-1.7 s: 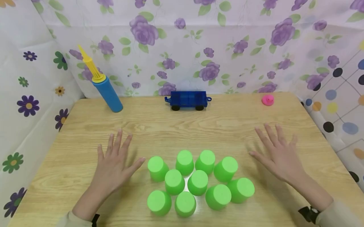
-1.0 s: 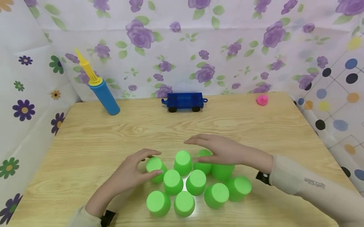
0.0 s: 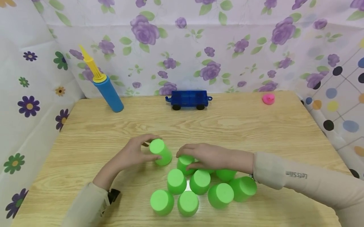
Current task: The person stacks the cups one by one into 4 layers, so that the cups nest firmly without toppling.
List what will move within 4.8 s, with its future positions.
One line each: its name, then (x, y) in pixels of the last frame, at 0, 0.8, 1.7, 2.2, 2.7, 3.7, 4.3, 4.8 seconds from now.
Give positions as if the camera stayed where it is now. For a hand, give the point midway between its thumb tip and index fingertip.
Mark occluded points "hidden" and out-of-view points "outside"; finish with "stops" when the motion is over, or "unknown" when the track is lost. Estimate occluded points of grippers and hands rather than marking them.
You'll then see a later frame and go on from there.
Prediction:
green plastic cup: (161, 152) (172, 123) (171, 121) (167, 118) stops
green plastic cup: (185, 165) (185, 165) (185, 165) (188, 164) (190, 150) (189, 120) (184, 120) (182, 120)
left hand: (161, 147) (172, 118) (171, 116) (167, 139) (170, 182) (174, 177) stops
right hand: (179, 162) (180, 163) (181, 163) (179, 162) (188, 144) (188, 117) (182, 117) (181, 117)

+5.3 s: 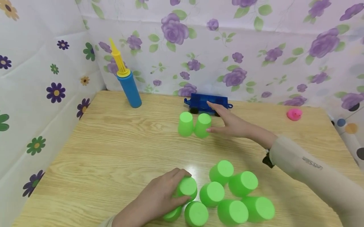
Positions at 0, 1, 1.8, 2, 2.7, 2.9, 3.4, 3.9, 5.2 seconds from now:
green plastic cup: (187, 189) (184, 142) (227, 132) (226, 126) (224, 128) (224, 128) stops
green plastic cup: (222, 172) (222, 172) (222, 172) (222, 172) (222, 172) (222, 172) (226, 174) (227, 174) (260, 142)
left hand: (189, 186) (182, 139) (227, 129) (225, 123) (227, 124) (226, 124) (224, 123) (225, 123) (169, 195)
right hand: (204, 116) (221, 172) (221, 171) (221, 171) (221, 171) (222, 171) (222, 171) (221, 171) (258, 137)

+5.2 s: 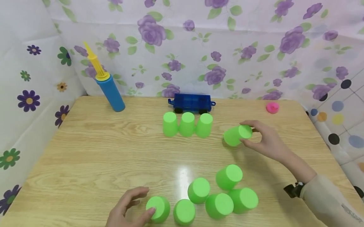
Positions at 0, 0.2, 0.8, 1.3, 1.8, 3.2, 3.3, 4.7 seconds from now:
green plastic cup: (237, 136) (233, 131) (222, 127) (221, 128) stops
green plastic cup: (158, 209) (158, 209) (157, 209) (158, 209) (158, 208) (164, 155) (164, 142) (179, 107)
left hand: (153, 195) (154, 202) (156, 204) (156, 205) (158, 205) (160, 148) (162, 136) (178, 100)
right hand: (238, 132) (232, 127) (222, 122) (218, 122) (219, 120) (251, 189) (251, 196) (241, 198)

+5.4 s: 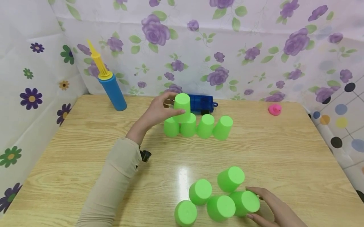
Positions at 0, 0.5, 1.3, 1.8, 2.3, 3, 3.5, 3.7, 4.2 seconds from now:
green plastic cup: (245, 203) (250, 205) (262, 180) (245, 132) (212, 109) (207, 109) (202, 110) stops
left hand: (180, 103) (174, 106) (175, 193) (180, 217) (185, 215) (193, 207) (188, 209) (186, 210) (186, 212)
right hand: (241, 199) (249, 201) (260, 176) (244, 126) (211, 103) (205, 103) (200, 104) (200, 104) (208, 101)

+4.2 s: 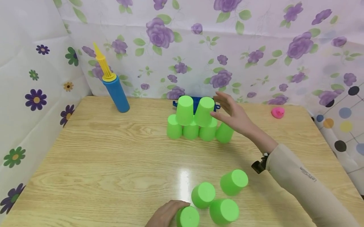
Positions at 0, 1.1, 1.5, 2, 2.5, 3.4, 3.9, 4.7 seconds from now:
green plastic cup: (188, 217) (179, 184) (181, 166) (214, 129) (230, 113) (227, 113) stops
left hand: (190, 214) (176, 182) (179, 163) (210, 129) (228, 111) (227, 109) stops
right hand: (211, 103) (241, 162) (239, 177) (236, 178) stops

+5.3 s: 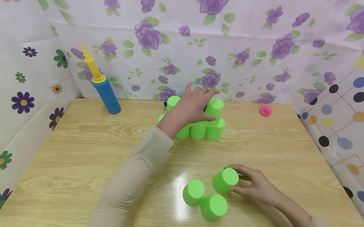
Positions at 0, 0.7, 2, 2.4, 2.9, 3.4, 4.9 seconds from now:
green plastic cup: (225, 180) (234, 164) (213, 83) (206, 89) stops
green plastic cup: (194, 192) (194, 192) (194, 192) (194, 192) (193, 192) (191, 192) (165, 110)
left hand: (214, 106) (205, 176) (194, 188) (195, 189) (194, 190) (193, 190) (161, 104)
right hand: (224, 177) (233, 159) (211, 76) (204, 82) (205, 82) (209, 81) (216, 160)

